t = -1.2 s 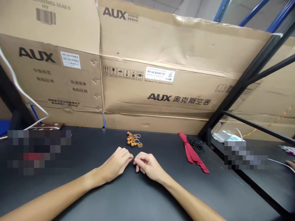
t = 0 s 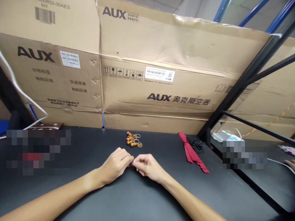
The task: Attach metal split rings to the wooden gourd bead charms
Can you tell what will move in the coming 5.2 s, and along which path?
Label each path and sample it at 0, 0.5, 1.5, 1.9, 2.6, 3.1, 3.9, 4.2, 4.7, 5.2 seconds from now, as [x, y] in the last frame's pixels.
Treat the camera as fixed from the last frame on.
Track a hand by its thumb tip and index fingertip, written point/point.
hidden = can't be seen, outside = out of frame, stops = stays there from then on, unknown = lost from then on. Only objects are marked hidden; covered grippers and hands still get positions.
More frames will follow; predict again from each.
wooden gourd charm: hidden [130, 165] [130, 166] [121, 155] [118, 149] [118, 149] [118, 154] [119, 153] stops
metal split ring: [134, 161] [134, 158] [137, 155] [147, 150] hidden hidden [151, 151] stops
wooden gourd charm: [133, 144] [133, 144] [133, 144] [133, 144] [133, 146] [134, 163] [125, 164] stops
metal split ring: [140, 145] [140, 145] [140, 145] [140, 145] [139, 149] [135, 161] stops
left hand: [130, 161]/[132, 162] [131, 159]/[131, 163] [131, 158]/[132, 161] [123, 147]/[123, 150] [134, 172]/[134, 172] [132, 165]/[134, 167] [121, 149]/[120, 152] [121, 153]/[120, 156] [118, 152]/[120, 155] [123, 153]/[119, 153]
right hand: [133, 163]/[135, 168] [135, 161]/[136, 165] [138, 156]/[138, 159] [148, 154]/[147, 156] [141, 155]/[139, 152] [137, 166]/[137, 166] [136, 164]/[137, 164] [135, 163]/[136, 164] stops

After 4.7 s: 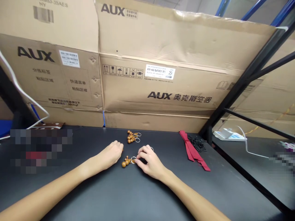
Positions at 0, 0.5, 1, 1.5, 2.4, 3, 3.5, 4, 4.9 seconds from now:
wooden gourd charm: [121, 152] [122, 151] [119, 149] [109, 148] stops
wooden gourd charm: [126, 163] [126, 163] [126, 163] [126, 162] [132, 159] [128, 157] [125, 158] [125, 158] hidden
left hand: [119, 150]/[121, 154] [124, 151]/[120, 152] [120, 148]/[118, 151] [131, 165]/[129, 162] [133, 156]/[131, 160] [133, 155]/[132, 162] [132, 157]/[130, 163] [132, 155]/[130, 162] [132, 158]/[132, 164]

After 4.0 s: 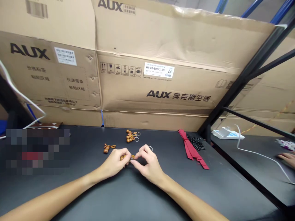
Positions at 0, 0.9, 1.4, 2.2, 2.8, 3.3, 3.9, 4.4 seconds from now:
wooden gourd charm: [124, 158] hidden hidden hidden [111, 149] stops
metal split ring: [132, 158] [133, 158] [133, 157] [145, 149] [149, 148] [152, 147] stops
wooden gourd charm: [130, 139] [130, 139] [130, 139] [130, 139] [135, 156] [133, 155] [134, 155] [132, 158]
metal split ring: [136, 139] [136, 139] [136, 139] [136, 139] [140, 156] [137, 158] [137, 155] [135, 157]
left hand: [131, 155]/[129, 161] [131, 158]/[131, 164] [131, 158]/[131, 164] [116, 147]/[122, 144] [132, 157]/[132, 160] [132, 151]/[135, 152] [134, 154]/[133, 154] [133, 152]/[133, 157]
right hand: [133, 160]/[135, 158] [133, 160]/[134, 165] [132, 161]/[134, 166] [147, 150]/[146, 153] [138, 157]/[138, 155] [137, 160]/[138, 157] [136, 157]/[136, 159] [136, 160]/[135, 161]

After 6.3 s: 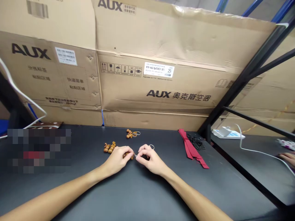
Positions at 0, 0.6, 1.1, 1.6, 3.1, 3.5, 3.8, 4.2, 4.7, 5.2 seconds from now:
wooden gourd charm: [132, 157] [130, 157] [128, 156] [129, 152] [115, 145] stops
metal split ring: [136, 156] [136, 156] [136, 157] [140, 151] hidden hidden [152, 148] stops
wooden gourd charm: [129, 136] [129, 136] [129, 136] [129, 136] [130, 151] [133, 153] stops
metal split ring: [135, 134] [135, 134] [135, 134] [135, 134] [136, 154] stops
left hand: [132, 153]/[133, 156] [133, 155]/[135, 158] [133, 153]/[135, 157] [129, 151]/[130, 154] [131, 151]/[132, 149] [133, 151]/[134, 150] [134, 152]/[134, 150] [133, 153]/[137, 152] [135, 153]/[134, 156] [134, 153]/[132, 157]
right hand: [136, 158]/[137, 161] [135, 157]/[136, 163] [136, 157]/[136, 163] [141, 152]/[141, 157] [135, 159]/[138, 157] [135, 157]/[137, 156] stops

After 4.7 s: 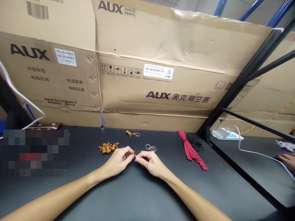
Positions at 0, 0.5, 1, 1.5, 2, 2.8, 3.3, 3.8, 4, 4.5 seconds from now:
wooden gourd charm: [132, 153] [132, 155] [133, 158] [129, 157] [133, 159] [131, 157] [132, 155] [133, 153] [134, 152] hidden
left hand: [134, 155]/[133, 158] [133, 155]/[132, 159] [134, 156]/[132, 159] [133, 156]/[134, 160] [133, 157]/[135, 161] [133, 158]/[135, 160] [131, 163]/[140, 161] [134, 161]/[138, 162] [133, 157]/[135, 159] [134, 158]/[139, 157]
right hand: [136, 159]/[136, 163] [136, 159]/[137, 164] [137, 161]/[138, 166] [138, 162]/[137, 165] [140, 161]/[139, 166] [137, 157]/[134, 156] [138, 151]/[136, 158] [139, 150]/[137, 156] [139, 151]/[140, 159] [139, 154]/[140, 163]

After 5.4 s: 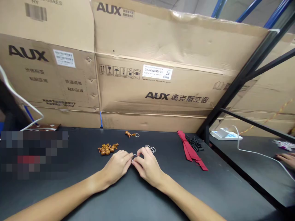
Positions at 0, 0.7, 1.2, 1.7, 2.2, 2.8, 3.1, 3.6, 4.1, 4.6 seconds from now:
wooden gourd charm: hidden hidden hidden [129, 153] [123, 150] [116, 146] stops
metal split ring: [135, 157] [135, 158] [136, 158] [138, 157] [146, 146] hidden hidden hidden hidden hidden
wooden gourd charm: [128, 134] [128, 134] [128, 134] [128, 134] [128, 134] [127, 132] [132, 144] [132, 154] [132, 156] [133, 157]
metal split ring: [137, 135] [137, 135] [137, 135] [137, 135] [137, 135] [136, 135] [138, 149] [136, 158] [136, 159] [136, 156]
left hand: [132, 158]/[135, 156] [132, 159]/[135, 163] [132, 161]/[136, 164] [128, 154]/[130, 156] [119, 145]/[124, 144] [138, 143]/[135, 135] [135, 158]/[137, 153] [133, 160]/[135, 161] stops
right hand: [135, 161]/[134, 164] [136, 160]/[136, 163] [135, 163]/[136, 165] [138, 161]/[139, 164] [146, 151]/[146, 150] [144, 146]/[142, 140] [141, 153]/[140, 148] [138, 160]/[138, 163] stops

